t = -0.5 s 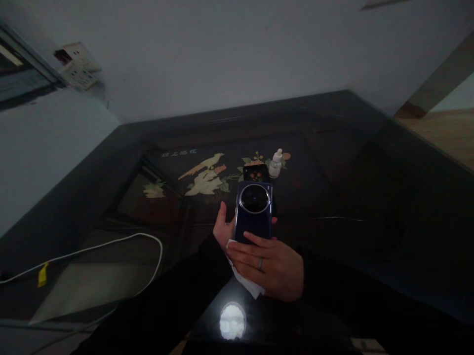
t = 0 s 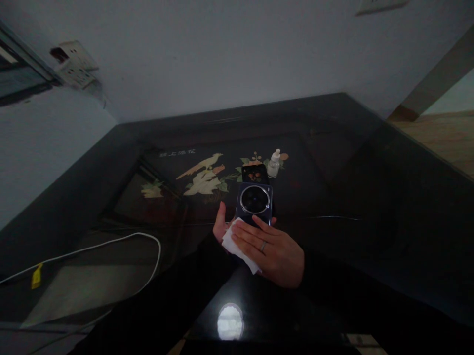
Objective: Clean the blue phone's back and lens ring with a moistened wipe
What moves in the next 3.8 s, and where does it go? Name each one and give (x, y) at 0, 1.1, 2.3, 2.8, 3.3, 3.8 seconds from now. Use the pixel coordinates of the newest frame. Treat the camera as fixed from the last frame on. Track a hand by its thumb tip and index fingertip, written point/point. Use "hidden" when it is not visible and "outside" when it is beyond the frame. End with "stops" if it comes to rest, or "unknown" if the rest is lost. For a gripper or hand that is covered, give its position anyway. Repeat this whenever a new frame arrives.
blue smartphone: (253, 223) (241, 214) (249, 219) (247, 218) (249, 223) (252, 228)
white wipe: (238, 248) (268, 246) (244, 237) (268, 230) (277, 211) (282, 208)
left hand: (226, 204)/(260, 209) (211, 201)/(251, 197) (219, 205)/(253, 204) (215, 203)/(247, 196) (221, 206)/(258, 201) (225, 211)/(257, 205)
right hand: (246, 259)/(231, 238) (278, 270)/(254, 241) (250, 250)/(236, 227) (272, 235)/(259, 221) (283, 223)/(267, 200) (289, 217)/(270, 198)

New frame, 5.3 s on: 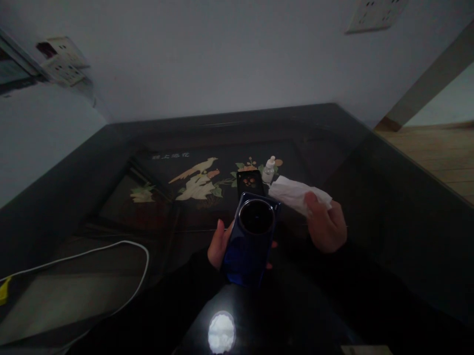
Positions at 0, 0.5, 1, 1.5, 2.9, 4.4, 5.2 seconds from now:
blue smartphone: (250, 239) (257, 250) (258, 260) (246, 233) (241, 226) (246, 226) (247, 231)
white wipe: (298, 195) (284, 209) (273, 221) (275, 208) (229, 278) (241, 253) (288, 195)
left hand: (224, 217)/(257, 215) (232, 220)/(265, 217) (233, 223)/(269, 222) (217, 211)/(251, 207) (216, 207)/(248, 205) (216, 210)/(245, 205) (217, 211)/(244, 203)
right hand: (305, 193)/(289, 191) (287, 208)/(264, 206) (279, 218)/(258, 222) (282, 218)/(261, 203) (240, 282)/(220, 268) (249, 267)/(232, 245) (296, 191)/(284, 185)

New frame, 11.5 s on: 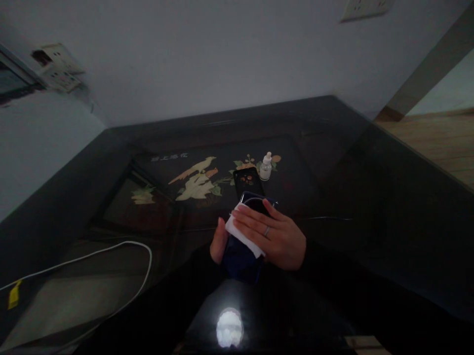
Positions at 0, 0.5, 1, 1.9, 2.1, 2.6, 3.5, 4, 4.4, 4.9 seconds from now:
blue smartphone: hidden (240, 229) (250, 242) (244, 233) (242, 232) (238, 228) (237, 230) (237, 231) (235, 223) (229, 208)
white wipe: (243, 231) (259, 240) (273, 196) (269, 208) (265, 211) (261, 216) (301, 183) (281, 203) (280, 203) (285, 204)
right hand: (252, 237)/(235, 221) (269, 240)/(251, 230) (280, 199)/(260, 186) (276, 212)/(255, 199) (274, 215)/(255, 200) (272, 221)/(254, 206) (306, 187)/(298, 174) (282, 212)/(275, 194) (280, 212)/(273, 197) (237, 239)/(239, 216)

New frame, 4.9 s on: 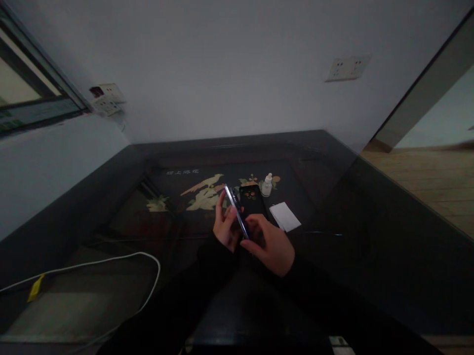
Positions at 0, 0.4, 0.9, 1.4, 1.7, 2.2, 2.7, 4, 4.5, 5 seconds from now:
blue smartphone: (238, 214) (258, 211) (263, 214) (261, 213) (257, 216) (254, 218) (256, 220) (246, 215) (247, 215) (262, 234)
black phone case: (253, 202) (247, 201) (243, 200) (238, 213) (238, 213) (237, 214) (252, 219) (245, 214) (247, 214) (262, 232)
left hand: (235, 206)/(223, 194) (249, 211)/(226, 192) (245, 211)/(239, 192) (234, 209)/(231, 199) (245, 217)/(239, 204) (249, 217)/(244, 207) (250, 221)/(246, 206) (246, 216)/(240, 203) (247, 218)/(238, 201) (262, 237)/(259, 213)
right hand: (244, 238)/(246, 221) (265, 216)/(265, 199) (271, 211)/(270, 199) (270, 211)/(270, 199) (265, 214)/(267, 200) (260, 219)/(266, 199) (259, 223)/(266, 197) (258, 238)/(254, 234) (257, 235)/(259, 236) (279, 203)/(270, 199)

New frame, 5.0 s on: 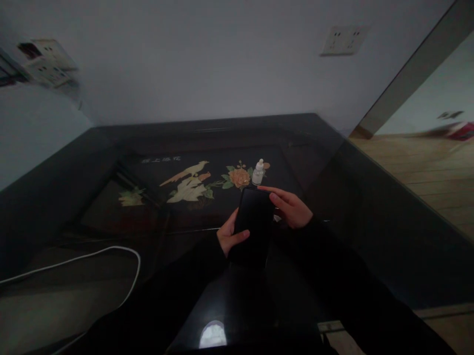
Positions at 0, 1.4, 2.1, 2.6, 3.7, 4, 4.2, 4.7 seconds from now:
blue smartphone: (251, 227) (252, 225) (248, 220) (234, 198) stops
white wipe: (277, 218) (277, 218) (277, 218) (277, 218) (277, 218) (272, 207) (265, 202) (261, 201)
black phone case: (251, 227) (252, 225) (248, 220) (234, 198) stops
left hand: (250, 231)/(248, 204) (250, 230)/(242, 198) (245, 220)/(239, 195) (232, 192)/(227, 177) (236, 196)/(221, 185) (235, 197)/(227, 182) (235, 198)/(227, 183) (205, 190)/(209, 188)
right hand: (269, 193)/(260, 188) (268, 195)/(261, 182) (256, 185)/(251, 171) (243, 212)/(248, 197) (260, 203)/(256, 189) (279, 214)/(271, 205) (268, 214)/(262, 204) (287, 183)/(282, 181)

